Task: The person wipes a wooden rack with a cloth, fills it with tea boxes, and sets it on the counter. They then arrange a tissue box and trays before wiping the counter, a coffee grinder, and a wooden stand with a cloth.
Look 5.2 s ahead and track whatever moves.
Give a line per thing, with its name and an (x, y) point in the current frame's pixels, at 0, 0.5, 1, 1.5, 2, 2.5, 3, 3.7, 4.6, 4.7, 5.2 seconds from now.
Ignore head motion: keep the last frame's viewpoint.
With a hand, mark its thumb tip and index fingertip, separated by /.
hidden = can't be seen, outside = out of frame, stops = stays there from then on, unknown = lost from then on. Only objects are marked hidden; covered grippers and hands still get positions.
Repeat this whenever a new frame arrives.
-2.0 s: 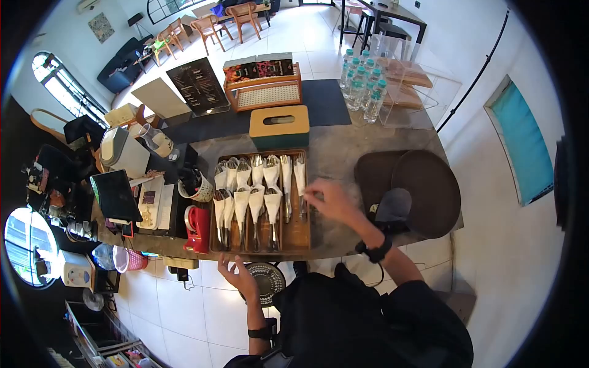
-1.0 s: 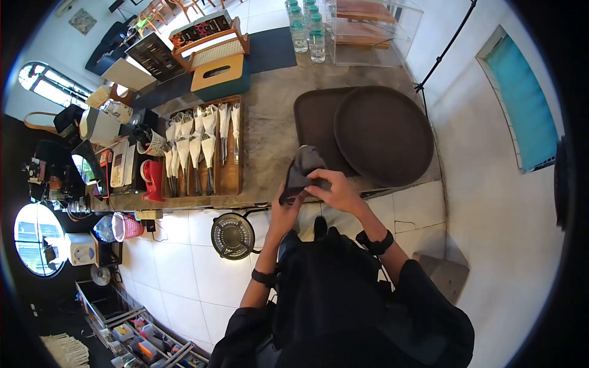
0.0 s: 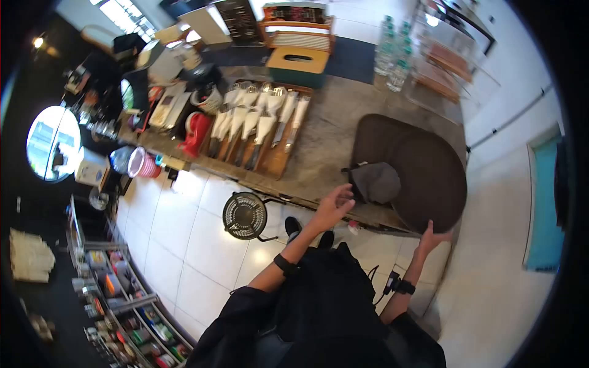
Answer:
yellow and grey cloth: (374, 182) (374, 182) (374, 180) (371, 181) (332, 187) (330, 177) (392, 202) (431, 198) (425, 198) (420, 187) (393, 179)
round brown tray: (426, 182) (428, 181) (426, 183) (459, 208) (463, 215) (450, 199) (452, 199) (452, 199) (452, 199) (452, 199) (445, 200)
rectangular brown tray: (391, 161) (391, 161) (393, 162) (402, 165) (378, 173) (367, 171) (367, 171) (357, 171) (357, 156) stops
left hand: (352, 203)/(350, 186) (333, 204)/(332, 192) (356, 179)/(339, 160) (356, 172)/(348, 160) (316, 174)/(312, 166) (309, 173)/(308, 164) (422, 201)/(425, 189) (356, 219)/(362, 208) (356, 207)/(360, 197) (356, 206)/(360, 197) (369, 208)/(369, 197)
right hand: (432, 220)/(451, 225) (435, 222)/(446, 225) (434, 224)/(439, 226) (464, 251)/(466, 247) (466, 252)/(469, 250) (459, 237)/(460, 236) (429, 230)/(442, 206) (440, 203)/(454, 196) (444, 183)/(444, 182) (425, 181)/(425, 175) (470, 226)/(477, 227)

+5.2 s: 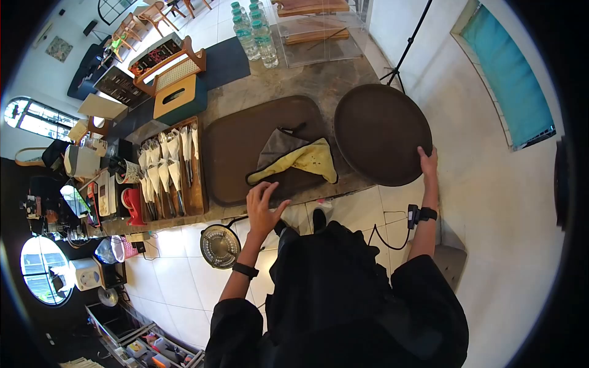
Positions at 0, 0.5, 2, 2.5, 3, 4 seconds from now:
yellow and grey cloth: (294, 157) (297, 156) (253, 177) stops
round brown tray: (383, 135) (368, 128) (374, 127) (375, 128) (374, 127) (358, 138)
left hand: (285, 197)/(278, 188) (276, 190)/(269, 178) (243, 201)/(221, 194) (241, 200)/(224, 194) (255, 200)/(221, 196) (225, 305)/(215, 301)
right hand: (421, 147)/(431, 142) (414, 142)/(417, 132) (416, 147)/(419, 142) (412, 150)/(417, 144) (410, 150)/(416, 143) (258, 169)/(261, 153)

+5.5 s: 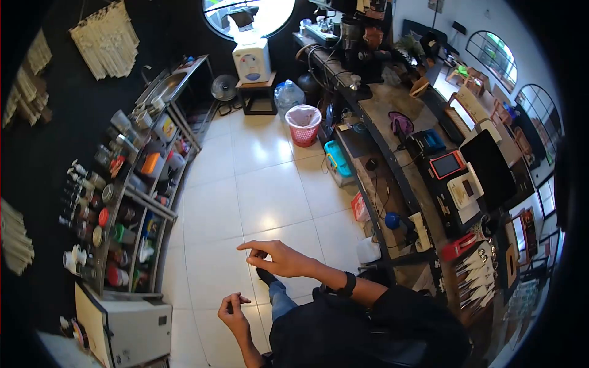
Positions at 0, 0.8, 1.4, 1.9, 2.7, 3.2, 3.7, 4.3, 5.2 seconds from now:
yellow and grey cloth: hidden (468, 350) (468, 350) (466, 315) (427, 196) (357, 114) (388, 102) stops
purple and grey cloth: (400, 124) (400, 124) (400, 124) (400, 124) (400, 124) (400, 124) hidden hidden (285, 49)
left hand: (234, 293)/(240, 296) (260, 191)/(264, 194) (346, 253)/(347, 253) unknown
right hand: (250, 260)/(241, 247) (344, 231)/(347, 235) (433, 328)/(441, 327) unknown

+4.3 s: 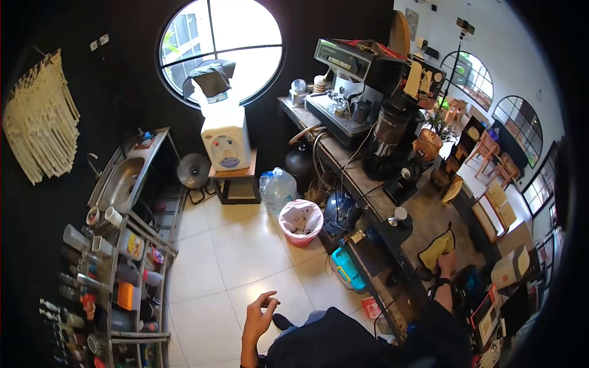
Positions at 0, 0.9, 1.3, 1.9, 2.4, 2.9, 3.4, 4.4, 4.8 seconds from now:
purple and grey cloth: hidden (303, 172) (280, 162) (267, 128) (273, 118) (262, 100) (259, 100) (251, 96) (251, 93)
plastic pack of white coffee filters: (316, 98) (316, 98) (316, 98) (316, 98) (316, 98) (316, 98) (316, 96) (277, 87) (265, 95)
left hand: (275, 300)/(275, 293) (294, 178)/(290, 169) (254, 153)/(257, 160) (255, 121)/(257, 119) (258, 106)/(262, 110) (256, 94)/(263, 100) (253, 96)/(259, 101) (254, 89)/(261, 94) (257, 89)/(260, 92)
right hand: (442, 256)/(452, 251) (317, 171)/(318, 174) (296, 156)/(299, 152) (283, 135)/(280, 137) (293, 124)/(289, 125) (285, 113)/(290, 113) (300, 90)/(314, 95) (274, 82)/(280, 82) (262, 83)/(272, 84)

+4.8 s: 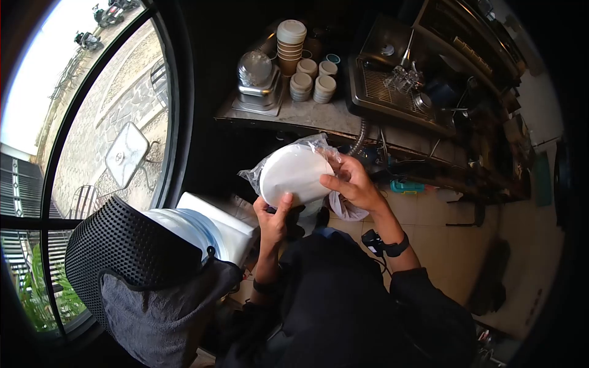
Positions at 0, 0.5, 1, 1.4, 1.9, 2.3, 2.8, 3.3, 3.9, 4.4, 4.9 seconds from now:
purple and grey cloth: (296, 219) (335, 213) (418, 240) (465, 238) (476, 215) (506, 189) (509, 175) (510, 169) (507, 161) (501, 156) (500, 153)
plastic pack of white coffee filters: (294, 173) (357, 181) (435, 222) (476, 226) (488, 197) (506, 176) (508, 160) (507, 151) (502, 141) (496, 135) (476, 93)
left hand: (285, 192)/(285, 185) (351, 197)/(338, 180) (425, 222)/(414, 212) (475, 225)/(471, 218) (489, 195)/(479, 190) (513, 177)/(509, 169) (517, 164)/(510, 153) (515, 155)/(505, 146) (508, 142)/(502, 136) (502, 139)/(495, 134) (504, 148)/(499, 139)
right hand: (320, 180)/(316, 147) (382, 197)/(391, 182) (465, 226)/(458, 225) (490, 234)/(488, 227) (501, 210)/(504, 200) (510, 190)/(513, 179) (515, 168)/(517, 158) (516, 159)/(516, 151) (511, 149)/(509, 138) (505, 143)/(507, 132) (481, 105)/(482, 93)

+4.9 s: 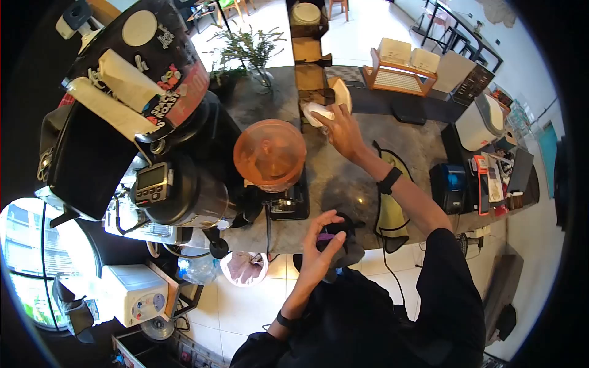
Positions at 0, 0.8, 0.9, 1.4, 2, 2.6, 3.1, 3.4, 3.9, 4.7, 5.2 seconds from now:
yellow and grey cloth: (392, 204) (392, 204) (392, 204) (392, 204) (392, 204) (392, 204) (392, 204) (392, 204) (392, 204) (352, 94) (352, 103)
purple and grey cloth: (338, 245) (341, 251) (344, 250) (340, 256) (313, 270) (338, 263) (391, 207) (439, 172) (429, 154) stops
left hand: (344, 234)/(334, 212) (355, 245)/(349, 224) (358, 246)/(353, 225) (351, 256)/(350, 238) (309, 254)/(310, 241) (332, 290)/(320, 288) (394, 273)/(402, 257) (388, 278)/(396, 256) (389, 237)/(387, 219) (331, 96)/(300, 91) (340, 90)/(308, 83)
right hand: (332, 130)/(314, 111) (315, 116)/(313, 116) (318, 115)/(315, 113) (319, 120)/(306, 111) (335, 259)/(325, 228) (377, 251)/(382, 240) (434, 198)/(414, 187) (472, 170)/(459, 156) (406, 190)/(411, 166) (359, 87)/(354, 87) (359, 96)/(355, 94)

